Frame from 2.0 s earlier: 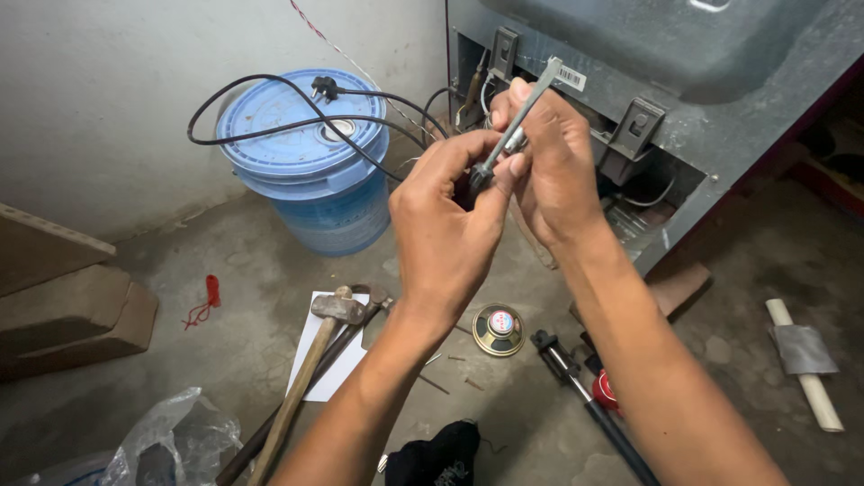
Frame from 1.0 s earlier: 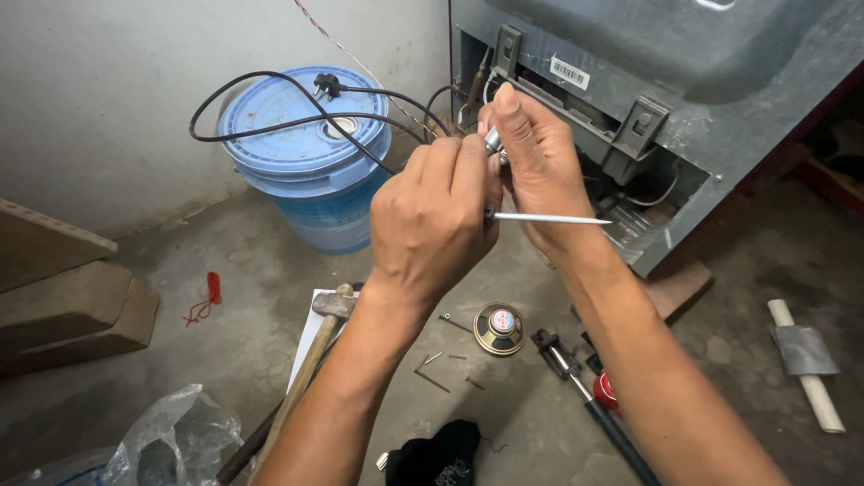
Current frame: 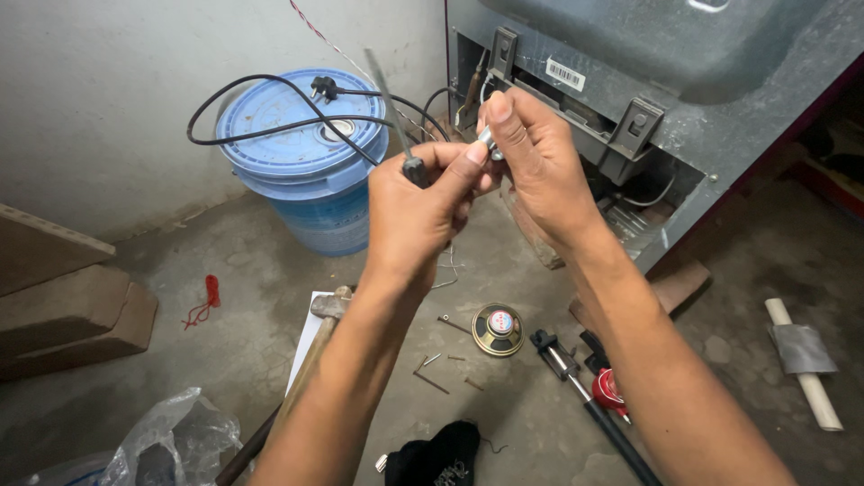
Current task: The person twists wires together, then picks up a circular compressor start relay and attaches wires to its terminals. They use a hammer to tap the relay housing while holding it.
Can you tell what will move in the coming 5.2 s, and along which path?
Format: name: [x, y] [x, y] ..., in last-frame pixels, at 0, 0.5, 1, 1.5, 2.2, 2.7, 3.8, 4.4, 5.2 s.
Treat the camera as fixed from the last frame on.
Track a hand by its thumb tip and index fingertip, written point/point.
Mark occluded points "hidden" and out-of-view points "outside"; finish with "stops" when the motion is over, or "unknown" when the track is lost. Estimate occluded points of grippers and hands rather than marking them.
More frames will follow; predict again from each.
flathead screwdriver with black handle: [409, 158] [433, 170] [458, 186] [459, 186] [457, 187] [446, 182] [440, 183] stops
metal hose clamp: [491, 143] [494, 142] [488, 139] [489, 138] [492, 146] [491, 150] [481, 160] [475, 150] [474, 150]
left hand: [479, 150]/[487, 168] [480, 143]/[483, 137] [479, 161]/[473, 141] [478, 164]/[474, 135] [490, 162]/[478, 141] [470, 160]/[461, 144] [465, 159]/[464, 146] [464, 153]/[463, 149] [465, 152]/[463, 153]
right hand: [504, 107]/[487, 139] [508, 99]/[489, 137] [509, 101]/[487, 138] [512, 101]/[488, 139] [512, 97]/[488, 131] [494, 121]/[488, 134] [492, 135]/[473, 139] [487, 129]/[475, 147] [485, 131]/[472, 148]

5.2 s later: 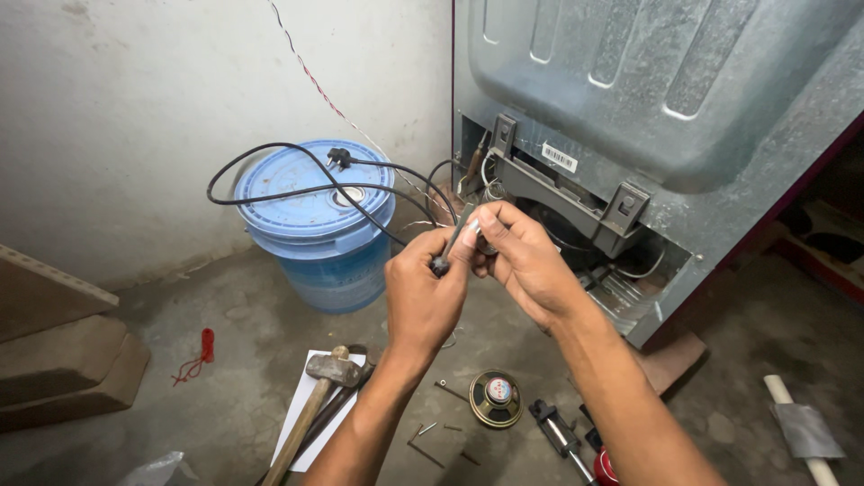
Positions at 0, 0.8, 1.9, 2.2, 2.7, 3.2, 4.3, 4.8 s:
flathead screwdriver with black handle: [444, 257] [467, 271] [443, 247] [426, 243] [457, 259] [442, 253] [456, 263] [420, 244]
left hand: [471, 233]/[469, 233] [467, 251]/[463, 241] [470, 232]/[465, 222] [460, 227]/[455, 210] [459, 240]/[457, 233] [462, 233]/[460, 213] [465, 237]/[465, 228] [462, 232]/[461, 225]
right hand: [488, 216]/[476, 229] [485, 218]/[474, 233] [498, 207]/[483, 206] [486, 222]/[473, 210] [483, 223]/[476, 219] [483, 223]/[468, 208] [480, 231]/[469, 219] [479, 237]/[470, 220]

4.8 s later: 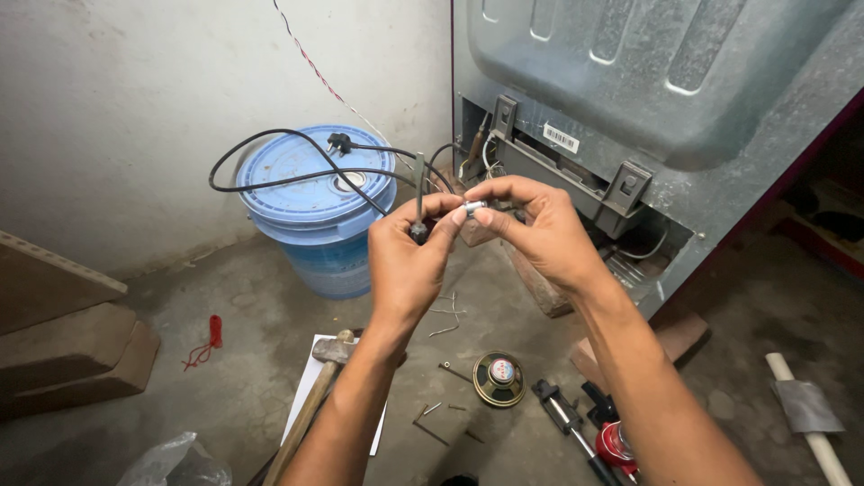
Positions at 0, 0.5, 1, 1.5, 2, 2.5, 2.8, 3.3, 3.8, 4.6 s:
flathead screwdriver with black handle: [419, 223] [424, 225] [425, 225] [435, 234] [423, 225] [424, 225] [424, 224] [443, 238] [431, 230] [432, 228]
metal hose clamp: [477, 208] [476, 209] [475, 210] [472, 218] [471, 208] [474, 208] [477, 202] [476, 200] [456, 172] [460, 172]
left hand: [462, 210]/[461, 203] [463, 213]/[458, 200] [464, 215]/[459, 204] [458, 213]/[448, 205] [454, 208]/[446, 219] [465, 213]/[460, 202] [459, 210]/[455, 200] [461, 222]/[457, 201] [452, 204]/[444, 193] [462, 209]/[456, 197]
right hand: [479, 215]/[470, 198] [482, 210]/[471, 195] [480, 212]/[471, 197] [473, 220]/[464, 204] [478, 208]/[464, 198] [479, 214]/[467, 196] [479, 211]/[467, 191] [476, 213]/[475, 199] [480, 195]/[494, 163] [480, 198]/[471, 178]

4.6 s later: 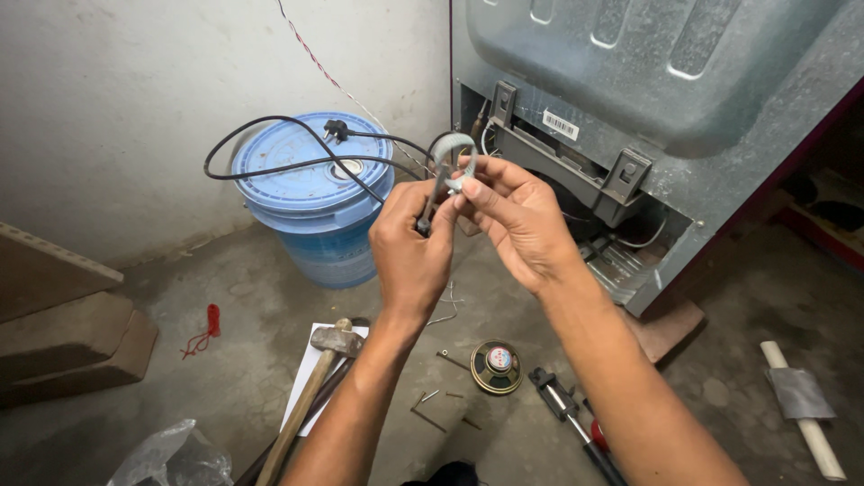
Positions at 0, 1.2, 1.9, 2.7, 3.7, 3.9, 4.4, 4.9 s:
flathead screwdriver with black handle: [427, 216] [455, 225] [428, 208] [470, 204] [467, 198] [467, 201] [478, 215] [469, 200]
metal hose clamp: [455, 159] [482, 162] [490, 157] [509, 152] stops
left hand: [457, 197]/[450, 184] [457, 197]/[455, 186] [461, 187]/[441, 179] [471, 204]/[461, 211] [466, 205]/[447, 225] [461, 202]/[457, 216] [471, 211]/[479, 241] [467, 204]/[453, 213]
right hand: [475, 185]/[466, 166] [480, 182]/[473, 178] [515, 161]/[490, 160] [536, 151]/[514, 146] [524, 160]/[514, 140] [521, 161]/[514, 145] [523, 158]/[514, 141] [518, 160]/[508, 137]

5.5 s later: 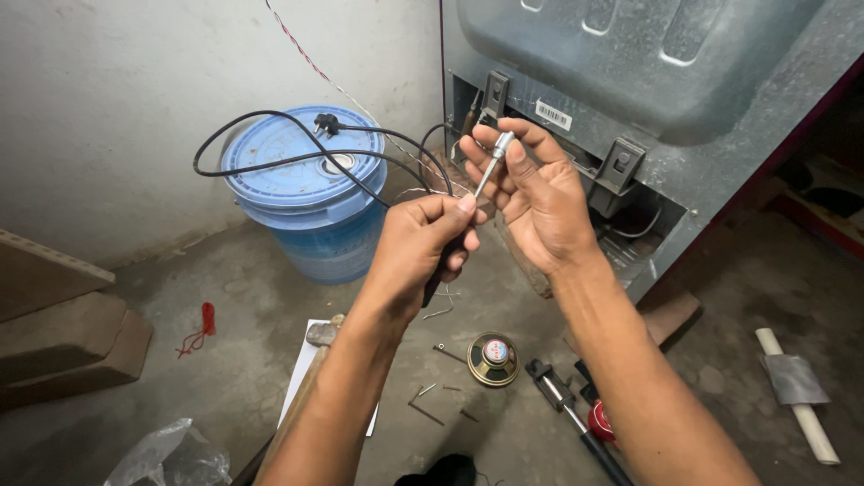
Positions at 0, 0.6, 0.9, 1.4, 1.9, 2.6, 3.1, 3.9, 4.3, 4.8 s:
flathead screwdriver with black handle: [473, 198] [463, 188] [456, 185] [470, 197] [471, 197] [473, 183] [471, 188] [466, 185] [457, 182] [469, 193]
metal hose clamp: [501, 142] [498, 141] [497, 141] [505, 141] [506, 140] [507, 124] [513, 126] [512, 132] [508, 139] [504, 141]
left hand: [467, 198]/[479, 222] [460, 195]/[453, 201] [456, 194]/[447, 187] [469, 201]/[478, 200] [467, 202]/[468, 194] [458, 206]/[461, 176] [465, 194]/[465, 181] [463, 187]/[465, 186] [453, 194]/[448, 187] [476, 198]/[483, 196]
right hand: [517, 147]/[504, 125] [511, 146]/[496, 119] [509, 147]/[497, 122] [528, 142]/[509, 121] [530, 140]/[514, 122] [538, 125]/[506, 108] [535, 132]/[518, 123] [532, 135]/[506, 115] [525, 145]/[506, 130] [523, 147]/[505, 129]

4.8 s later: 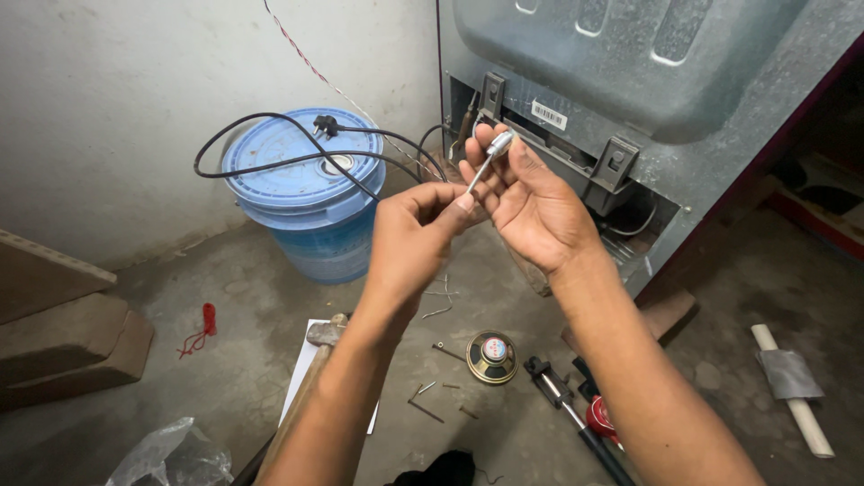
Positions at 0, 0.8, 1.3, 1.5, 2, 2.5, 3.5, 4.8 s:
flathead screwdriver with black handle: [467, 193] [461, 183] [436, 216] [444, 217] [432, 214] [438, 218] [426, 225] [447, 350]
metal hose clamp: [501, 142] [491, 145] [476, 157] [477, 157] [476, 155] [476, 156] [470, 197] [504, 341]
left hand: [474, 197]/[480, 196] [459, 188]/[456, 177] [460, 177]/[449, 165] [456, 179]/[451, 171] [465, 180]/[453, 169] [465, 182]/[450, 167] [462, 216]/[465, 222] [453, 356]/[450, 355]
right hand: [520, 147]/[501, 130] [510, 149]/[484, 137] [493, 164]/[469, 148] [491, 163]/[469, 146] [495, 160]/[468, 147] [495, 158]/[467, 149] [483, 195]/[466, 187] [509, 335]/[506, 331]

